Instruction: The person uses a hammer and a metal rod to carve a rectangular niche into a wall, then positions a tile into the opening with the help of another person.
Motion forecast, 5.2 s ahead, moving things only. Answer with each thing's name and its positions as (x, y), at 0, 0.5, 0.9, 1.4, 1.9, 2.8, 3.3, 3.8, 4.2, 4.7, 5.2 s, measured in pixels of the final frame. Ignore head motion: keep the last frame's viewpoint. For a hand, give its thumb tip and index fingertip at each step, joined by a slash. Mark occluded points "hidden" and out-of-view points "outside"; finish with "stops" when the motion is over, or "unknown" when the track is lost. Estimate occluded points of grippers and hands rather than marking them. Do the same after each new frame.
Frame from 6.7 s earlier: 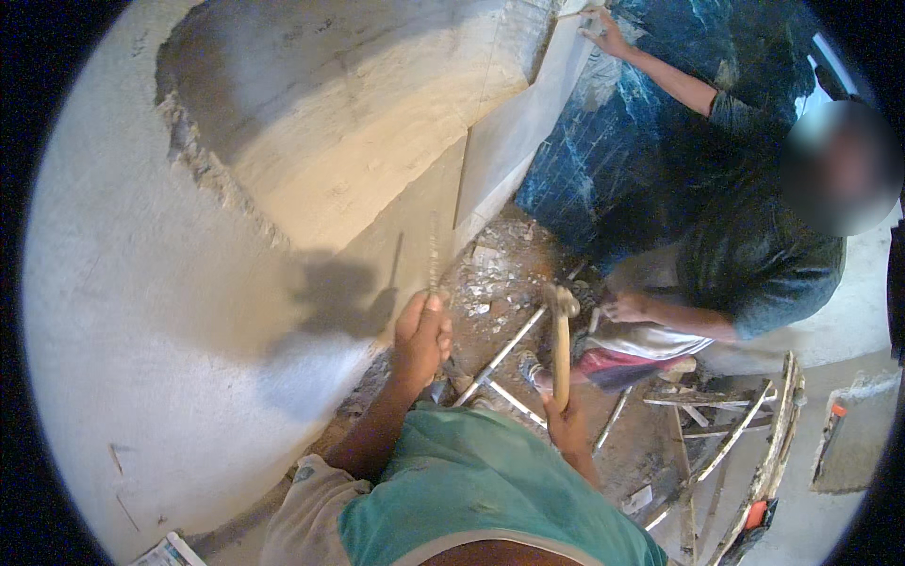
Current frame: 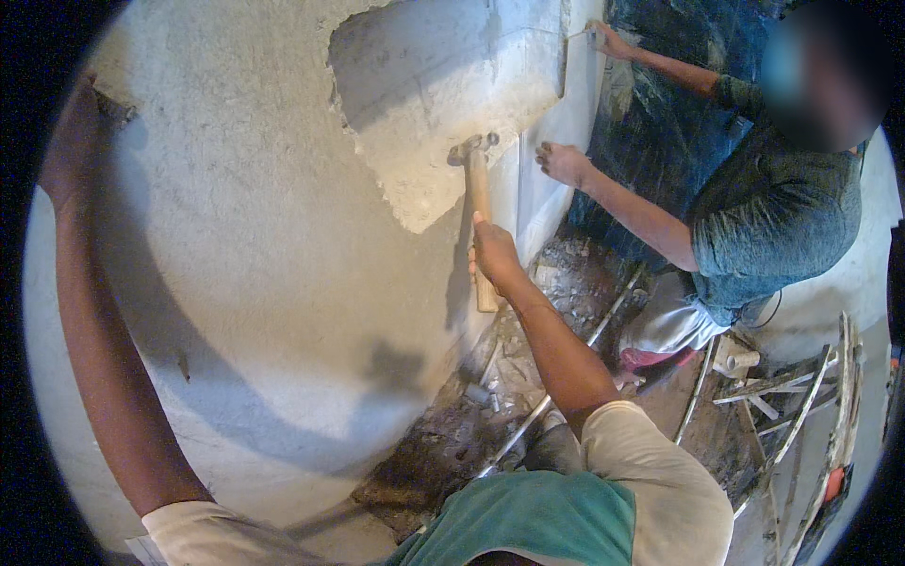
wooden-handled ball-peen hammer: (479, 209) (511, 191) (488, 255) (489, 366) (438, 400) (446, 468) (435, 506) (434, 514) (427, 519) stops
thin metal rod: hidden hidden hidden (398, 371) (449, 270) (508, 161) (463, 215) (475, 202) (475, 205) (477, 175) (450, 216)
right hand: (479, 220)/(476, 241) (495, 198)/(489, 220) (480, 277)/(485, 290) (507, 418)/(515, 414) (498, 419)/(505, 417) (520, 183)/(520, 184) (491, 215)/(484, 211) (503, 219)/(497, 216) (504, 210)/(498, 209) (497, 192)/(494, 193) (477, 224)/(471, 222)

